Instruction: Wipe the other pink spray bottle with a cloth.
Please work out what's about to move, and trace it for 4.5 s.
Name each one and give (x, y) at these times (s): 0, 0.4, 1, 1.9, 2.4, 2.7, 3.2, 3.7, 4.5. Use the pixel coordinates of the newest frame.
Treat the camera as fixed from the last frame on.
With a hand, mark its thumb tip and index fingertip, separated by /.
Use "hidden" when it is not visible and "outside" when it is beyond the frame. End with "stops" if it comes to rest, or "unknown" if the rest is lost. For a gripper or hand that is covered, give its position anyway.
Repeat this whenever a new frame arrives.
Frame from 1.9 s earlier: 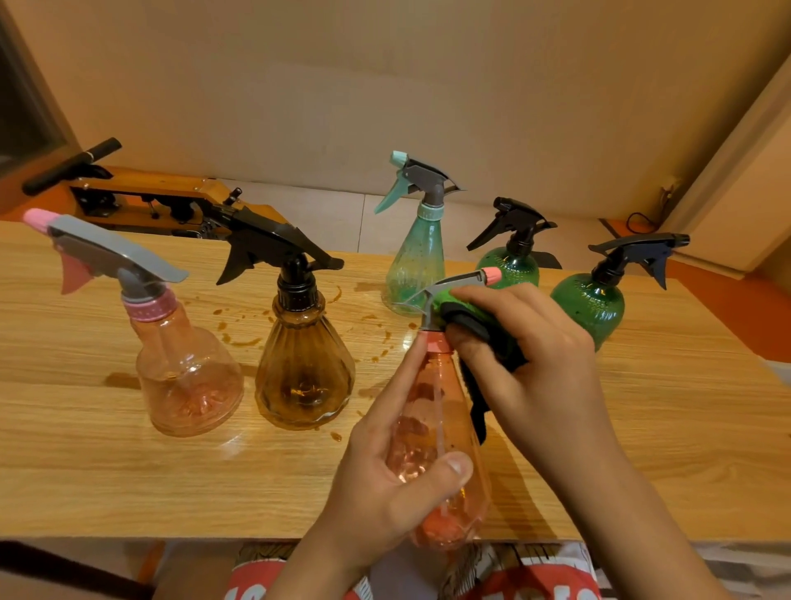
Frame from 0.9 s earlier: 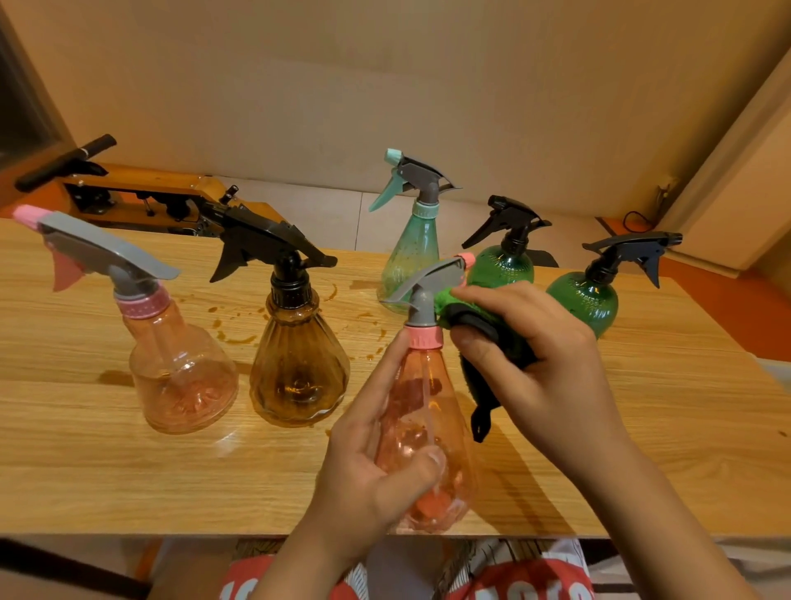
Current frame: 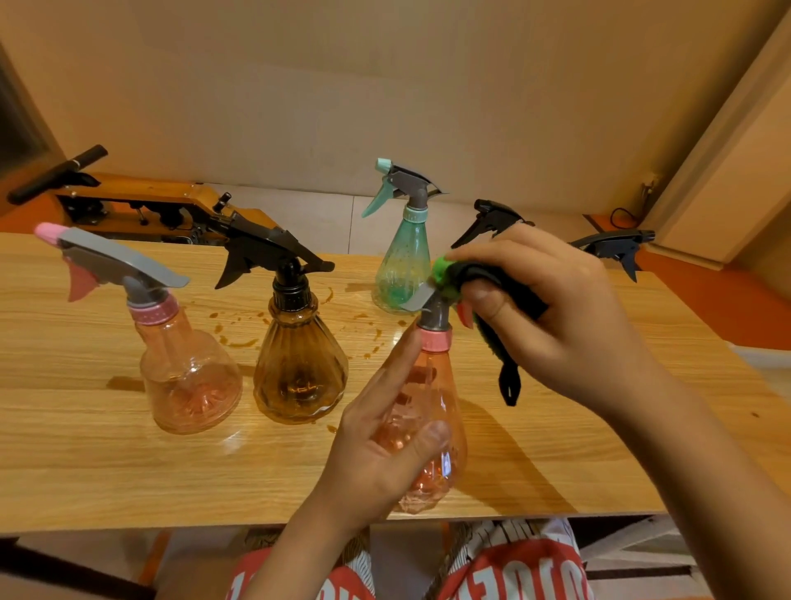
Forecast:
cone-shaped pink spray bottle: (428, 391) (428, 393) (432, 393) (433, 396) (414, 394) (413, 402) (407, 404) stops
green and black cloth: (497, 297) (484, 310) (479, 313) (504, 308) (465, 366) (459, 369) (451, 377) (454, 366) (452, 375)
left hand: (447, 420)/(416, 330) (449, 415)/(426, 338) (449, 418)/(426, 340) (445, 425)/(422, 338) (422, 403)/(399, 323) (417, 410)/(392, 335) (410, 408)/(384, 338) (404, 405)/(386, 337) (409, 398)/(384, 332)
right hand: (474, 279)/(451, 256) (449, 296)/(421, 278) (439, 301)/(418, 269) (475, 280)/(456, 253) (441, 356)/(430, 323) (434, 360)/(424, 334) (421, 371)/(410, 345) (421, 355)/(414, 334) (418, 373)/(412, 347)

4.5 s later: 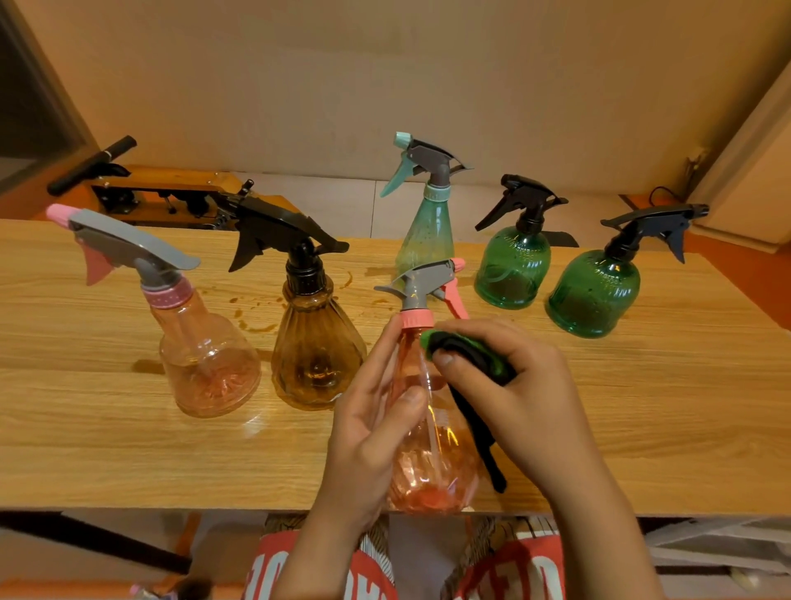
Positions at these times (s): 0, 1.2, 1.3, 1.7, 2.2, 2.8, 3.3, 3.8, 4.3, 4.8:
green and black cloth: (475, 364) (493, 376) (493, 373) (498, 379) (479, 356) (486, 396) (489, 376) (498, 366) (481, 362) (488, 393)
left hand: (428, 387)/(402, 317) (435, 408)/(413, 320) (440, 407)/(415, 320) (438, 402)/(415, 319) (430, 397)/(407, 316) (431, 396)/(402, 319) (418, 386)/(405, 317) (448, 411)/(430, 321) (437, 408)/(418, 320) (433, 402)/(409, 314)
right hand: (438, 361)/(432, 333) (454, 368)/(453, 341) (454, 362)/(452, 335) (458, 368)/(457, 342) (441, 348)/(438, 327) (448, 392)/(437, 363) (454, 363)/(454, 344) (465, 346)/(462, 327) (445, 358)/(443, 333) (449, 387)/(439, 355)

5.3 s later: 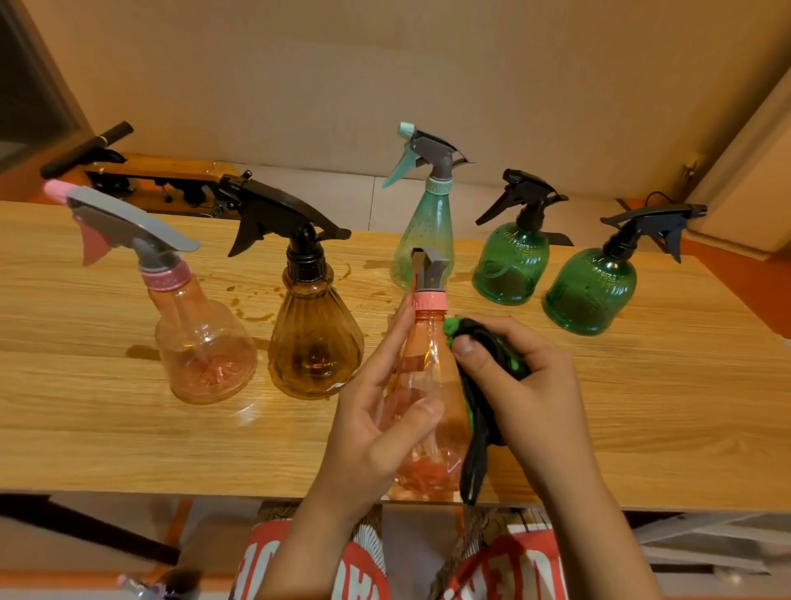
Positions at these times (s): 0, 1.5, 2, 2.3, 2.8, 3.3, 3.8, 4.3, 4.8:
cone-shaped pink spray bottle: (428, 371) (417, 366) (420, 368) (434, 367) (445, 371) (417, 369) (432, 372) stops
green and black cloth: (487, 359) (480, 377) (483, 384) (486, 351) (499, 351) (478, 383) (485, 360) (469, 383) (471, 374)
left hand: (433, 396)/(411, 309) (426, 389)/(410, 307) (436, 392)/(411, 306) (422, 416)/(426, 316) (456, 414)/(432, 317) (427, 401)/(408, 314) (438, 405)/(420, 317) (440, 401)/(416, 311) (445, 404)/(417, 314)
right hand: (456, 344)/(453, 325) (441, 369)/(440, 329) (447, 378)/(437, 341) (458, 335)/(457, 306) (466, 332)/(470, 306) (441, 379)/(437, 341) (453, 347)/(460, 308) (469, 348)/(453, 310) (479, 337)/(459, 315)

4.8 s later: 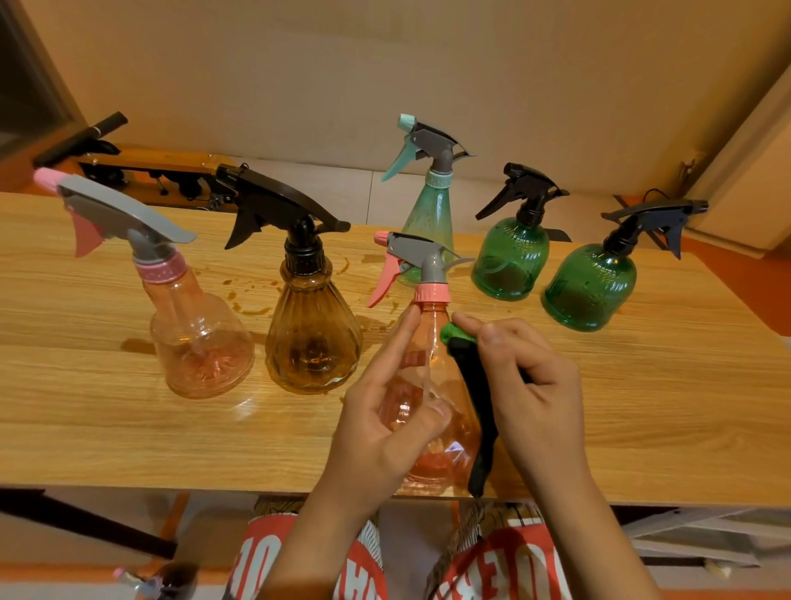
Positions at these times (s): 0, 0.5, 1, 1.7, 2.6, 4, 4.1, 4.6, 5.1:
cone-shaped pink spray bottle: (431, 361) (432, 363) (441, 366) (438, 367) (441, 339) (436, 337) (439, 339) (436, 327) (438, 328)
green and black cloth: (471, 369) (486, 350) (492, 344) (491, 349) (494, 349) (490, 338) (497, 342) (488, 341) (495, 337)
left hand: (445, 398)/(417, 308) (462, 414)/(416, 309) (448, 401)/(425, 310) (439, 390)/(418, 314) (433, 379)/(421, 304) (428, 385)/(417, 303) (426, 401)/(420, 309) (437, 369)/(405, 303) (447, 373)/(411, 302)
right hand: (480, 332)/(459, 309) (462, 342)/(461, 308) (474, 325)/(475, 301) (459, 329)/(461, 307) (491, 321)/(483, 303) (467, 321)/(461, 305) (479, 320)/(470, 309) (475, 322)/(464, 304) (484, 313)/(473, 300)

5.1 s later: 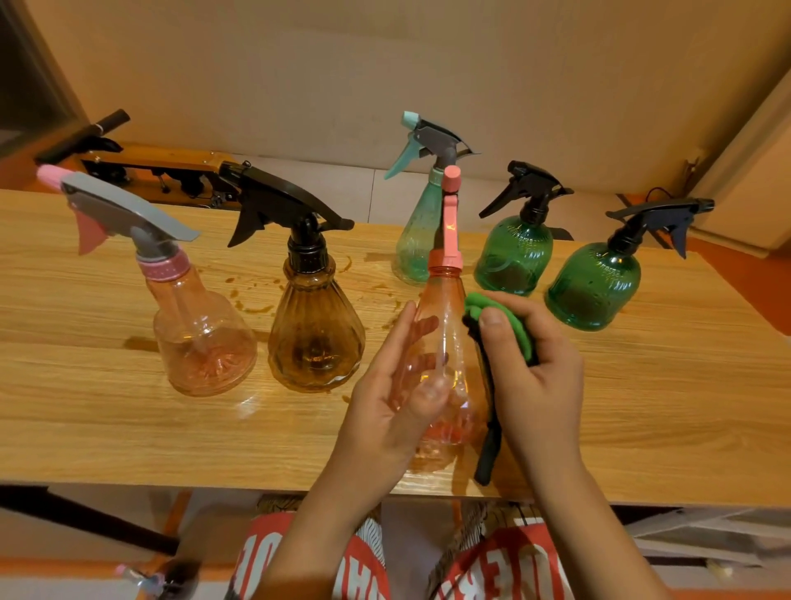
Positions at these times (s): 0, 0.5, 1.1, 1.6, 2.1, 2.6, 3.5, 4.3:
cone-shaped pink spray bottle: (441, 327) (423, 319) (444, 319) (430, 317) (442, 322) (446, 315) (433, 308) (437, 303)
green and black cloth: (499, 336) (471, 359) (506, 341) (481, 355) (495, 328) (509, 343) (480, 356) (494, 335)
left hand: (451, 373)/(415, 301) (440, 364)/(398, 294) (464, 389)/(418, 296) (453, 381)/(409, 294) (470, 387)/(423, 297) (448, 388)/(424, 302) (452, 378)/(411, 298) (433, 368)/(412, 300)
right hand: (488, 312)/(477, 299) (457, 346)/(452, 324) (492, 320)/(483, 310) (466, 344)/(460, 325) (478, 311)/(471, 304) (498, 326)/(490, 315) (465, 346)/(461, 330) (484, 328)/(480, 282)

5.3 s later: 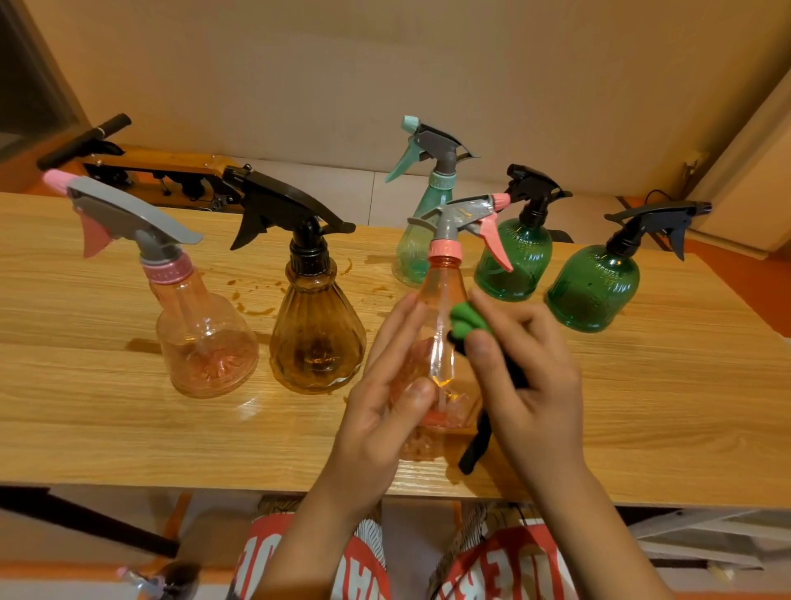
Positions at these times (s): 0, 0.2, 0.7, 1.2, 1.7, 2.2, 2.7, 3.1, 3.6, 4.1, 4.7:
cone-shaped pink spray bottle: (440, 317) (428, 312) (430, 312) (419, 306) (430, 310) (427, 304) (426, 315) (420, 312) (436, 317) (417, 311) (438, 313)
green and black cloth: (477, 339) (451, 362) (471, 344) (448, 358) (465, 344) (471, 343) (457, 365) (459, 349) (478, 339) (453, 360) (484, 355)
left hand: (431, 372)/(429, 300) (420, 367)/(416, 298) (422, 364)/(415, 295) (414, 360)/(406, 294) (427, 357)/(410, 297) (437, 380)/(405, 300) (440, 373)/(407, 298) (432, 372)/(399, 302) (438, 375)/(411, 301) (423, 371)/(398, 299) (434, 384)/(406, 300)
right hand: (476, 334)/(477, 287) (453, 356)/(453, 304) (468, 347)/(481, 297) (450, 362)/(453, 316) (467, 352)/(482, 306) (471, 350)/(480, 303) (465, 367)/(466, 321) (463, 361)/(468, 303) (480, 345)/(482, 293) (461, 366)/(459, 312) (487, 344)/(484, 292)

